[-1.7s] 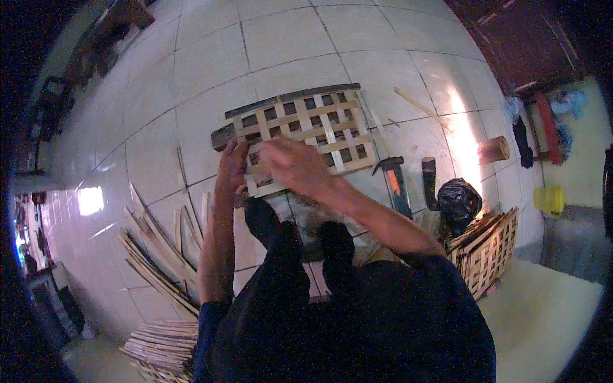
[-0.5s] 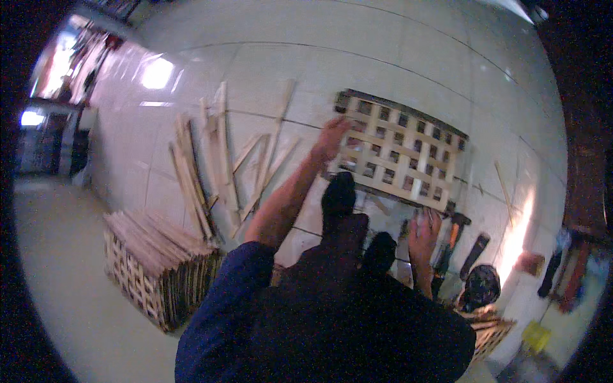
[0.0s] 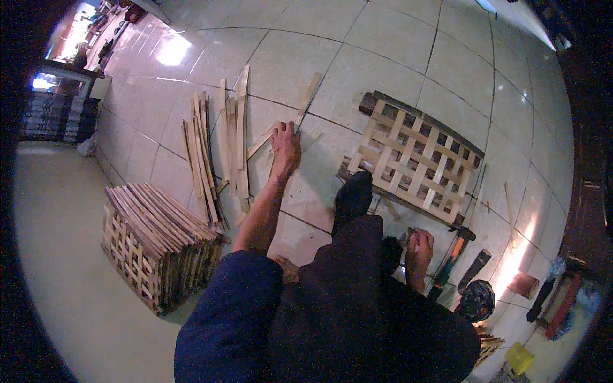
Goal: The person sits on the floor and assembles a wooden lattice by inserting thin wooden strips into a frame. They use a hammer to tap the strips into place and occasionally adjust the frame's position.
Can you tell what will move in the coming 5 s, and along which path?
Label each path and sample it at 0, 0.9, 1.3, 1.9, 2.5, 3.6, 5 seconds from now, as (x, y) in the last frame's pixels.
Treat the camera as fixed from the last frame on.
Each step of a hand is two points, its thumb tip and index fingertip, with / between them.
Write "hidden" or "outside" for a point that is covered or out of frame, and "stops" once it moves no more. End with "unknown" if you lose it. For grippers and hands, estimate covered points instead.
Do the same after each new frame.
bamboo strip with dark back: (232, 144) (232, 144) (232, 144) (232, 144) (223, 146) (419, 193) (402, 199)
long bamboo strip with dark back: (242, 129) (241, 129) (235, 134) (270, 146) (290, 131) stops
pale thin bamboo strip: (299, 120) (312, 128) stops
pale flat bamboo strip: hidden hidden hidden (276, 148) (289, 144) hidden hidden
left hand: (298, 134)/(295, 127) (248, 128)/(242, 126) (236, 134)/(235, 135) (259, 146)/(257, 144) (228, 145)/(232, 151) (361, 175)/(367, 171) (376, 124)/(379, 123)
right hand: (414, 235)/(416, 229) (418, 231)/(418, 227) (411, 230)/(410, 225) (407, 231)/(407, 227) (408, 231)/(409, 226) (430, 208)/(423, 204) (440, 215)/(435, 214)

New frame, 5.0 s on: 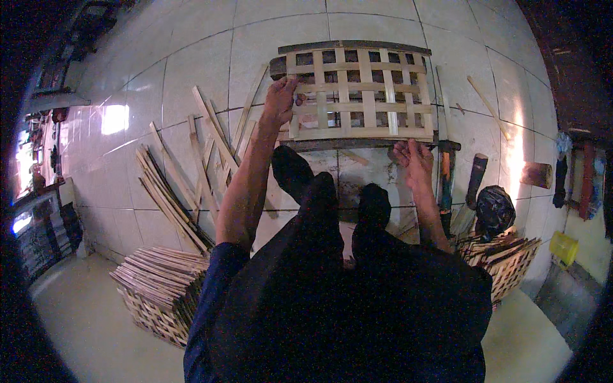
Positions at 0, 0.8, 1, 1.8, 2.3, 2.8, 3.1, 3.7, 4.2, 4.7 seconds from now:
woven bamboo lattice panel: (358, 93) (349, 84) (343, 80) (351, 92) (342, 84) (348, 88) (349, 92) stops
bamboo strip with dark back: (354, 144) (369, 135) (366, 133) (363, 138) (361, 135) (359, 136) (359, 137) (356, 143) stops
left hand: (297, 82)/(301, 80) (279, 74)/(285, 72) (275, 70)/(281, 69) (282, 77)/(287, 75) (275, 77)/(280, 75) (282, 76)/(286, 72) (283, 75)/(287, 74) (293, 86)/(296, 77) (296, 93)/(294, 82) (287, 81)/(292, 81)
right hand: (412, 139)/(407, 140) (430, 133)/(434, 129) (423, 143)/(428, 134) (430, 133)/(432, 126) (424, 136)/(428, 128) stops

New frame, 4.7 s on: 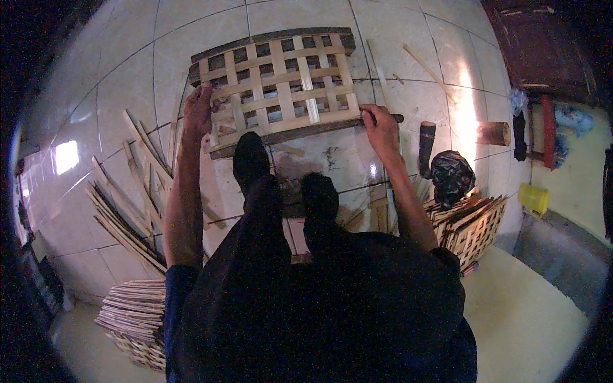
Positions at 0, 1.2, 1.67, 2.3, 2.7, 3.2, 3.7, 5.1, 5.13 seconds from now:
long bamboo strip with dark back: (153, 158) (153, 158) (158, 172) (159, 160) (149, 161) (177, 112) (304, 125) (279, 124) (282, 124)
left hand: (210, 84)/(216, 83) (167, 144)/(159, 143) (173, 176)/(166, 176) (168, 179)/(162, 175) (157, 182)/(154, 180) (162, 149)/(161, 149) (258, 137)/(255, 127) (212, 134)/(214, 135) (212, 137)/(214, 138)
right hand: (365, 113)/(365, 107) (335, 121)/(335, 107) (333, 122)/(335, 110) (337, 120)/(337, 110) (344, 112)/(345, 100) (379, 99)/(378, 92) (370, 111)/(368, 108) (376, 109)/(376, 102) (375, 110)/(376, 103)

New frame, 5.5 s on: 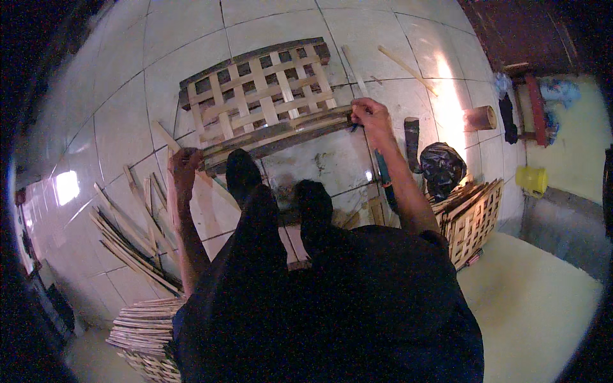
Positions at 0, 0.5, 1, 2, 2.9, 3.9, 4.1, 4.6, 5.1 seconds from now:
left hand: (197, 153)/(198, 153) (197, 161)/(196, 159) (201, 163)/(198, 162) (196, 157)/(197, 158) (197, 160)/(198, 161) (188, 162)/(187, 158) (190, 121)/(187, 111) (305, 125)/(308, 114) (312, 124)/(317, 111)
right hand: (354, 108)/(352, 104) (348, 117)/(348, 112) (347, 116)/(347, 111) (353, 112)/(353, 107) (350, 115)/(350, 111) (345, 114)/(346, 109) (346, 112)/(348, 106) (338, 109)/(338, 104) (340, 110)/(339, 104)

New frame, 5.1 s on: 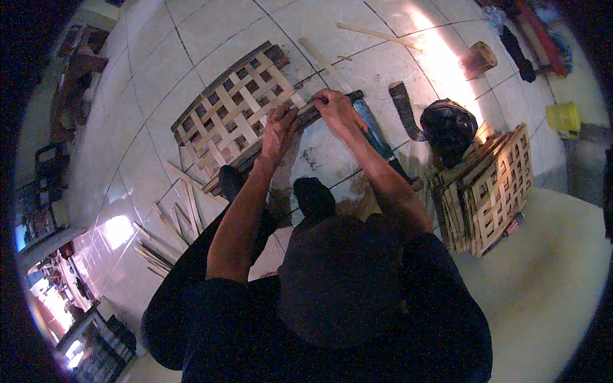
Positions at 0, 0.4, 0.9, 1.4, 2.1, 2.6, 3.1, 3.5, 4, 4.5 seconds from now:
long bamboo strip with dark back: (261, 146) (258, 148) (262, 146) (279, 141) (274, 139) (271, 145) (269, 147) (271, 147) (261, 149) (257, 152)
left hand: (295, 124)/(295, 110) (298, 117)/(294, 110) (301, 113)/(296, 106) (327, 103)/(322, 97) (324, 101)/(318, 98) (321, 105)/(317, 101) (325, 102)/(318, 95) (323, 105)/(324, 99) (299, 114)/(297, 102) (301, 113)/(299, 101)
right hand: (316, 102)/(316, 96) (316, 102)/(317, 98) (444, 94)/(448, 92) (432, 93)/(436, 92) (438, 96)/(441, 94) (381, 102)/(382, 98) (331, 89)/(333, 84) (327, 99)/(329, 95) (330, 101)/(332, 96) (310, 102)/(314, 101)

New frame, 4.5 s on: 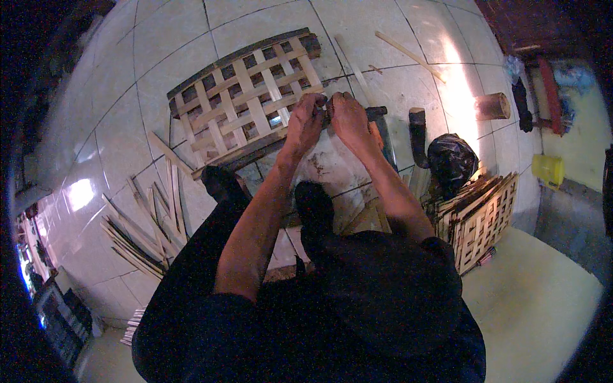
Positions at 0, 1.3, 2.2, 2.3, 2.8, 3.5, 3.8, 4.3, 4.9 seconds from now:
claw hammer with orange handle: (375, 134) (374, 133) (374, 135) (365, 136) (362, 129) (363, 129) (355, 126) (369, 128) (368, 136)
left hand: (321, 114)/(322, 100) (328, 114)/(327, 108) (328, 116)/(325, 111) (328, 115)/(326, 111) (332, 117)/(327, 113) (326, 120)/(320, 111) (325, 118)/(320, 111) (325, 119)/(320, 110) (325, 119)/(320, 105)
right hand: (332, 104)/(336, 104) (377, 152)/(388, 141) (370, 154)/(370, 151) (364, 152)/(365, 150) (358, 147)/(362, 145) (361, 144)/(364, 141) (354, 140)/(361, 138) (360, 144)/(367, 137) (360, 147)/(365, 143)

